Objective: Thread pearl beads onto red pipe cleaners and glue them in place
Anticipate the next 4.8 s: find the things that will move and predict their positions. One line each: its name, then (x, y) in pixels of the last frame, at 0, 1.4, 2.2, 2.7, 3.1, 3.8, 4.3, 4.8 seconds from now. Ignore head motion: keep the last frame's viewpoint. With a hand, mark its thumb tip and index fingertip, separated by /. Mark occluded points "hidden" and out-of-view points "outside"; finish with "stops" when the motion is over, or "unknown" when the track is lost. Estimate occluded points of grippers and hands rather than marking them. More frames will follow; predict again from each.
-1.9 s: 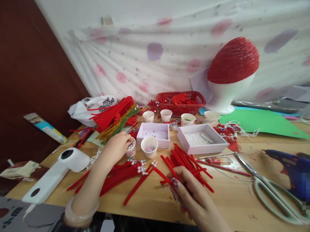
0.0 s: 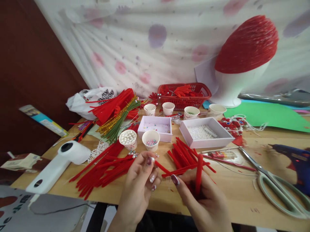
pair of red pipe cleaners: (186, 184) (186, 189) (169, 196) (168, 198) (169, 200) (182, 183) (188, 189) (198, 176)
white pearl bead: (153, 159) (160, 176) (167, 218) (161, 223) (157, 215) (170, 179) (176, 186) (187, 160)
white pearl bead: hidden hidden (151, 167) (151, 170) (155, 174) (174, 161) (179, 167) (191, 155)
left hand: (156, 157)/(155, 158) (164, 178)/(163, 177) (148, 161)/(149, 163) (152, 164)/(151, 169) (155, 171)/(155, 171) (150, 139)/(156, 142) (159, 144)/(156, 139) (164, 134)/(159, 132)
right hand: (177, 178)/(179, 190) (175, 182)/(180, 197) (164, 188)/(165, 216) (162, 185)/(167, 218) (166, 190)/(156, 210) (182, 177)/(171, 189) (195, 187)/(176, 195) (196, 171)/(179, 180)

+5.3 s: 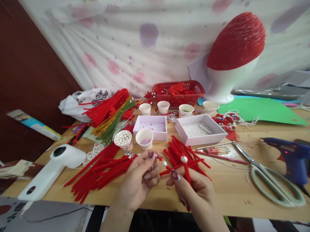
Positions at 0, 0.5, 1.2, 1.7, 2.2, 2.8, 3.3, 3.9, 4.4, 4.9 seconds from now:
pair of red pipe cleaners: (186, 179) (181, 181) (178, 183) (165, 198) (162, 197) (161, 199) (162, 198) (168, 187) (170, 190) (174, 191)
white pearl bead: (184, 159) (179, 162) (178, 165) (155, 210) (156, 214) (157, 214) (156, 204) (162, 168) (163, 173) (172, 171)
white pearl bead: (164, 164) (160, 167) (163, 172) (152, 174) (151, 178) (150, 179) (152, 175) (152, 180) (133, 174) (143, 173)
small pink bead: (156, 155) (154, 161) (160, 168) (150, 172) hidden hidden (150, 172) (149, 178) hidden hidden
small pink bead: hidden hidden (175, 163) (151, 209) (152, 214) (153, 215) (153, 203) (160, 164) (161, 170) (170, 166)
left hand: (157, 155)/(158, 159) (154, 160)/(159, 163) (149, 159)/(154, 157) (145, 160)/(151, 150) (150, 167)/(153, 149) (150, 168)/(154, 151) (144, 160)/(154, 149) (156, 178)/(151, 170) (135, 174)/(130, 172) (139, 172)/(141, 168)
right hand: (174, 171)/(170, 188) (167, 175)/(165, 194) (167, 177)/(164, 190) (160, 180)/(160, 196) (158, 186)/(160, 201) (156, 185)/(159, 200) (160, 180)/(160, 196) (157, 184)/(159, 195) (157, 185)/(169, 200) (159, 187)/(165, 202)

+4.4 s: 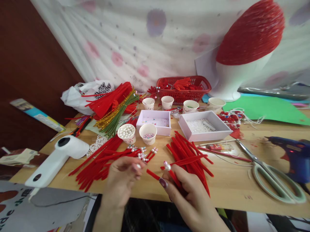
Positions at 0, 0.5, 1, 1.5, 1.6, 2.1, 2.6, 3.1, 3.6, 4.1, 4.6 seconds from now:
pair of red pipe cleaners: (175, 183) (180, 184) (180, 185) (179, 186) (179, 186) (180, 191) (180, 193) (179, 189) (178, 187) (167, 185) (165, 189)
white pearl bead: (168, 167) (177, 165) (177, 166) (176, 167) (176, 167) (177, 171) (178, 174) (177, 169) (175, 167) (165, 170) (166, 173)
white pearl bead: (139, 166) (149, 166) (149, 168) (152, 173) (152, 174) (152, 179) (154, 184) (156, 179) (156, 179) hidden hidden
small pink bead: hidden hidden hidden hidden hidden (148, 175) (149, 181) (152, 176) (152, 176) (147, 175) (147, 177)
small pink bead: (166, 164) (175, 160) (175, 162) (174, 162) (175, 163) (176, 167) (175, 170) (175, 164) (173, 163) (163, 166) (163, 169)
left hand: (142, 166)/(135, 164) (145, 164)/(146, 160) (144, 167)/(146, 162) (150, 173)/(151, 169) (147, 172)/(151, 170) (151, 184)/(150, 176) (157, 191)/(152, 180) (158, 183)/(156, 175) (159, 180)/(158, 178) (163, 169)/(164, 164) (164, 170)/(170, 166)
right hand: (163, 178)/(174, 192) (165, 179)/(170, 194) (166, 180)/(171, 193) (166, 182)/(169, 194) (166, 182)/(168, 193) (165, 187)/(175, 201) (167, 188)/(175, 206) (166, 184)/(166, 196) (165, 184)/(168, 197) (161, 181)/(159, 197) (167, 189)/(155, 192)

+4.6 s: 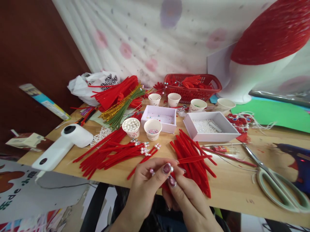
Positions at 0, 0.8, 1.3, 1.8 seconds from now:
pair of red pipe cleaners: (170, 184) (178, 180) (177, 178) (172, 182)
white pearl bead: (171, 169) (176, 169) (176, 161) (170, 160)
white pearl bead: hidden (165, 175) (163, 164) (164, 161)
small pink bead: (152, 171) (158, 164) (161, 160) (163, 157)
small pink bead: (169, 165) (175, 165) (176, 157) (170, 156)
left hand: (170, 166)/(175, 163) (166, 165)/(172, 158) (172, 170)/(174, 154) (175, 164)/(181, 164)
right hand: (172, 184)/(157, 186) (167, 179)/(162, 176) (168, 173)/(160, 166) (164, 177)/(157, 184)

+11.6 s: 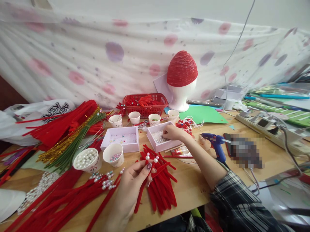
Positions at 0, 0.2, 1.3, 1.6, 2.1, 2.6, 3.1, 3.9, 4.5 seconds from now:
pair of red pipe cleaners: (144, 182) (145, 181) (145, 180) (145, 183) (145, 180) (141, 173) (134, 183) (129, 192) (143, 186)
white pearl bead: (147, 158) (147, 157) (149, 161) (150, 162) (149, 161) (144, 156) (139, 162) (135, 168) (147, 166)
white pearl bead: (155, 160) (156, 160) (155, 166) (158, 171) (156, 167) (150, 161) (144, 166) (141, 174) (154, 174)
small pink bead: (157, 157) (157, 157) (158, 164) (161, 168) (159, 164) (152, 158) (147, 163) (143, 171) (157, 170)
small pink bead: (148, 155) (148, 153) (151, 158) (152, 159) (151, 156) (145, 153) (143, 157) (137, 164) (148, 162)
left hand: (153, 163)/(154, 161) (153, 163)/(154, 161) (150, 164)/(156, 175) (150, 164)/(156, 179) (149, 162)/(151, 180) (144, 157)/(149, 168) (140, 163)/(145, 171) (135, 169)/(141, 180) (146, 168)/(152, 186)
right hand: (159, 135)/(159, 133) (159, 133)/(160, 133) (156, 131)/(161, 138) (150, 144)/(156, 154) (150, 145)/(156, 157) (145, 147)/(146, 146) (143, 152)/(143, 153) (142, 153)/(145, 153) (146, 149)/(150, 158)

